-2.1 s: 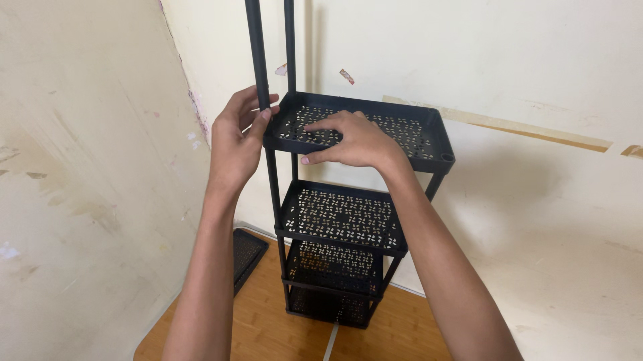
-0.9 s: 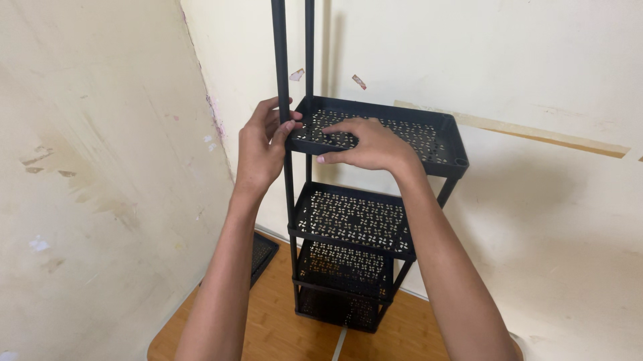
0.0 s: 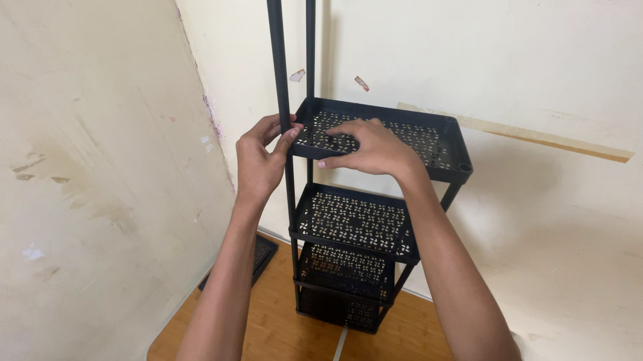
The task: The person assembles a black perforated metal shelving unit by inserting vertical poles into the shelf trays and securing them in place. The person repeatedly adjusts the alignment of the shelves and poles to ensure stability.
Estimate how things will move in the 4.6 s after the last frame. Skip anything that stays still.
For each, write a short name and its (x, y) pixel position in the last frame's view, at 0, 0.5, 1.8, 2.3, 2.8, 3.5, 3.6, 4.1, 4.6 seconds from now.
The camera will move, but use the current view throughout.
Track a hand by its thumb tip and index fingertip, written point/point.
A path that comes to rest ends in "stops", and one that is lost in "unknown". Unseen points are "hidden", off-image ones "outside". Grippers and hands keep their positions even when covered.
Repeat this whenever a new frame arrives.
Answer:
black pole: (279, 58) (283, 58) (290, 70) (283, 72) (281, 71) (276, 73) (277, 74) (278, 75) (285, 75)
left hand: (295, 132)/(292, 118) (292, 125)/(286, 104) (295, 122)/(292, 99) (293, 124)/(290, 105) (292, 123)/(285, 106) (292, 122)/(284, 106) (292, 123)/(287, 107) (289, 126)/(283, 109) (287, 131)/(280, 111)

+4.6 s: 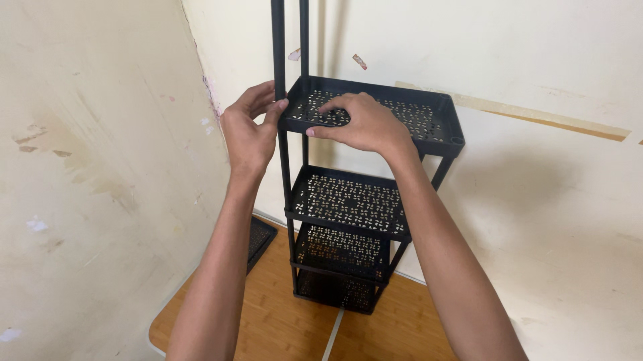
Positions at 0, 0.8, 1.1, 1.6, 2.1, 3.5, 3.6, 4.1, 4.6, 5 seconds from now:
left hand: (282, 104)/(274, 84) (286, 98)/(281, 82) (287, 94)/(283, 77) (284, 90)/(283, 76) (286, 94)/(280, 77) (286, 99)/(280, 85) (286, 102)/(277, 88) (285, 97)/(275, 80) (294, 103)/(276, 90) (290, 101)/(283, 85)

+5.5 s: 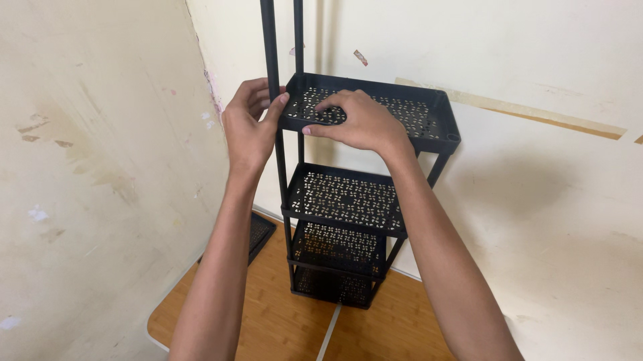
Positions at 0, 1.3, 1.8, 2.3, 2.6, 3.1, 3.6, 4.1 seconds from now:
black pole: (270, 44) (245, 49) (172, 89) (152, 157) (176, 182) (208, 220) (233, 229) (230, 223)
left hand: (282, 97)/(272, 82) (245, 97)/(237, 86) (147, 147)/(145, 136) (134, 192)/(130, 181) (162, 208)/(158, 197) (196, 233)/(194, 228) (216, 243)/(216, 239) (220, 231)/(221, 224)
right hand: (304, 140)/(324, 114) (298, 129)/(311, 110) (190, 119)/(197, 45) (174, 159)/(177, 125) (191, 183)/(197, 160) (218, 225)/(223, 208) (236, 244)/(236, 233) (237, 222)/(235, 205)

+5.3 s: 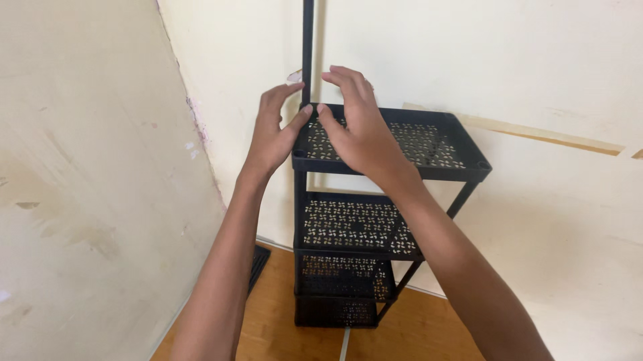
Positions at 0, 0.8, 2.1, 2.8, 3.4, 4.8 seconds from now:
black perforated shelving unit: (358, 221) (376, 227) (384, 232) (385, 235) (395, 239) (347, 238)
black pole: (307, 48) (312, 37) (315, 21) (312, 31) (310, 34) (280, 82)
left hand: (305, 112)/(300, 87) (313, 90)/(313, 71) (314, 100)/(309, 80) (313, 105)/(302, 86) (307, 108)/(310, 99) (285, 133)/(271, 129)
right hand: (321, 112)/(326, 78) (346, 146)/(346, 111) (346, 160)/(344, 118) (344, 164)/(340, 119) (357, 184)/(345, 152) (393, 178)/(380, 167)

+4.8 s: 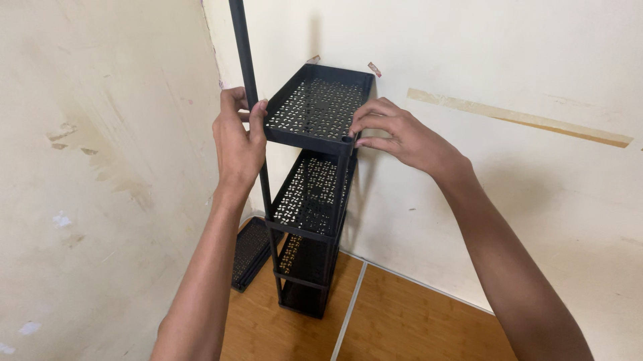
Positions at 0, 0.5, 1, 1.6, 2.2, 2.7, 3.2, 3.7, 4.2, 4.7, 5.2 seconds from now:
black perforated shelving unit: (309, 196) (314, 199) (315, 207) (317, 206) (319, 208) (316, 206) (316, 205) (316, 205) (320, 208) (332, 207) (338, 199)
black pole: (244, 52) (248, 65) (245, 73) (245, 70) (246, 67) (241, 71) (239, 72) (242, 72) (261, 73) (435, 51) (435, 51)
left hand: (261, 101)/(252, 98) (278, 115)/(274, 115) (282, 129)/(283, 100) (283, 118)/(279, 91) (280, 124)/(278, 102) (278, 123)/(275, 98) (276, 114)/(274, 96) (273, 116)/(270, 90) (286, 120)/(295, 107) (326, 120)/(344, 123) (363, 139)/(360, 121)
right hand: (359, 147)/(350, 137) (364, 127)/(362, 103) (327, 127)/(333, 113) (327, 130)/(330, 127) (325, 132)/(330, 126) (323, 131)/(330, 125) (322, 131)/(329, 125) (321, 129)/(327, 125) (327, 170)/(326, 148) (382, 167)/(382, 146) (414, 145)/(419, 127)

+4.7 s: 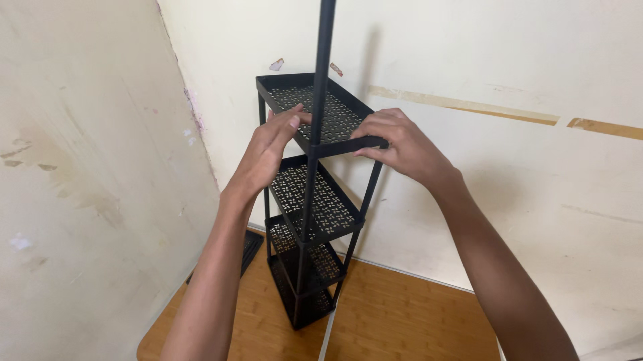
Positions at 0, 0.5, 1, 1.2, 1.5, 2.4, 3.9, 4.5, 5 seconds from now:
black perforated shelving unit: (311, 202) (316, 194) (331, 184) (332, 181) (339, 183) (336, 186) (331, 186) (333, 185) (337, 185)
black pole: (323, 65) (323, 65) (323, 65) (323, 65) (429, 52) (416, 55) (428, 58) (431, 57) (437, 57)
left hand: (299, 119)/(316, 122) (335, 135)/(330, 118) (349, 114)/(345, 120) (341, 97)/(336, 109) (355, 101)/(348, 114) (346, 103)/(335, 112) (347, 107)/(338, 117) (352, 107)/(342, 116) (357, 105)/(345, 116)
right hand: (355, 160)/(353, 141) (382, 138)/(384, 121) (393, 116)/(387, 97) (398, 112)/(391, 90) (425, 74)/(402, 73) (394, 86)/(401, 84) (401, 113)/(403, 103) (401, 117)/(422, 113) (412, 116)/(417, 109)

